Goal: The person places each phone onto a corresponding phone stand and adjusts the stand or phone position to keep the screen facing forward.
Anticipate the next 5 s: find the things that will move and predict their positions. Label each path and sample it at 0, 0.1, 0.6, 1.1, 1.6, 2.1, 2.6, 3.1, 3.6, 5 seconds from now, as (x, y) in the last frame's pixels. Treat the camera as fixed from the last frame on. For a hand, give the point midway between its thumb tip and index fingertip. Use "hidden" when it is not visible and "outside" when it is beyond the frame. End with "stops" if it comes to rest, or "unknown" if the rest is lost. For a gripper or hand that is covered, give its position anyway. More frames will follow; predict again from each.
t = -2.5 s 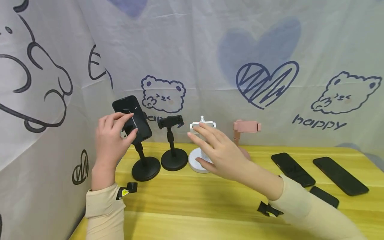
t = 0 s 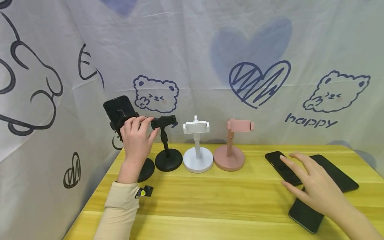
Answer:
right hand: (275, 167) (276, 168) (284, 179) (287, 182) (289, 195) (290, 206) (297, 212) (297, 214) (292, 211) (279, 207)

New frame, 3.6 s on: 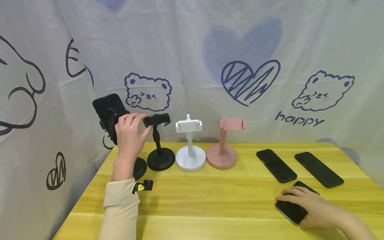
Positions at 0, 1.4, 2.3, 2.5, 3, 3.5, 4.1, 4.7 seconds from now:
black phone with light blue edge: (297, 203) (295, 207) (298, 208) (298, 205) (299, 200) (306, 196) (308, 191) (312, 188)
right hand: (282, 207) (270, 203) (273, 205) (272, 201) (270, 195) (274, 189) (275, 182) (281, 179)

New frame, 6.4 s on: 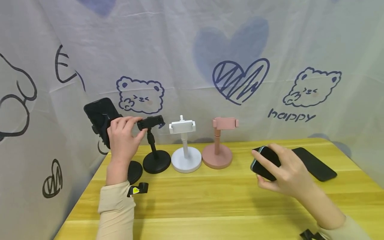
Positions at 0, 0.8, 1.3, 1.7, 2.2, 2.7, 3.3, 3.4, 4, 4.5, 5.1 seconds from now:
black phone with light blue edge: (277, 167) (261, 166) (254, 167) (248, 168) (242, 169) (235, 169) (228, 169) (227, 169) (220, 168) (211, 167) (205, 166)
right hand: (251, 161) (237, 162) (231, 162) (225, 164) (220, 165) (214, 166) (207, 166) (206, 166) (199, 166) (191, 165) (184, 163)

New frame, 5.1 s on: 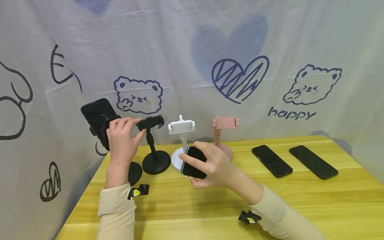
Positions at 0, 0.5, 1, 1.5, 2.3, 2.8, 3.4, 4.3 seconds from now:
black phone with light blue edge: (205, 166) (198, 164) (195, 164) (191, 159) (182, 150) (179, 146) (173, 143) (164, 138)
right hand: (185, 164) (178, 163) (175, 162) (172, 157) (164, 146) (162, 142) (157, 136) (151, 128)

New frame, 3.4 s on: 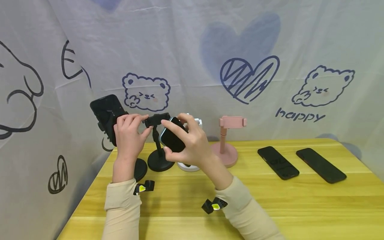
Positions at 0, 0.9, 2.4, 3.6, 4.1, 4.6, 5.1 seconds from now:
black phone with light blue edge: (181, 141) (171, 137) (161, 130) (160, 124) stops
right hand: (165, 134) (159, 126) (150, 118) (150, 109) (151, 109) (152, 109) (150, 105)

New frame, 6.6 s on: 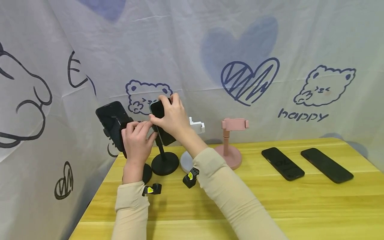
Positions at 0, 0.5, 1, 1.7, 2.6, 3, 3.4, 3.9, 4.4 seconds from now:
black phone with light blue edge: (164, 122) (164, 123) (164, 123) (157, 125) stops
left hand: (155, 125) (155, 126) (154, 126) (148, 127) stops
right hand: (156, 108) (156, 109) (156, 109) (151, 110) (153, 110) (154, 112) (159, 119) (170, 135) (178, 147)

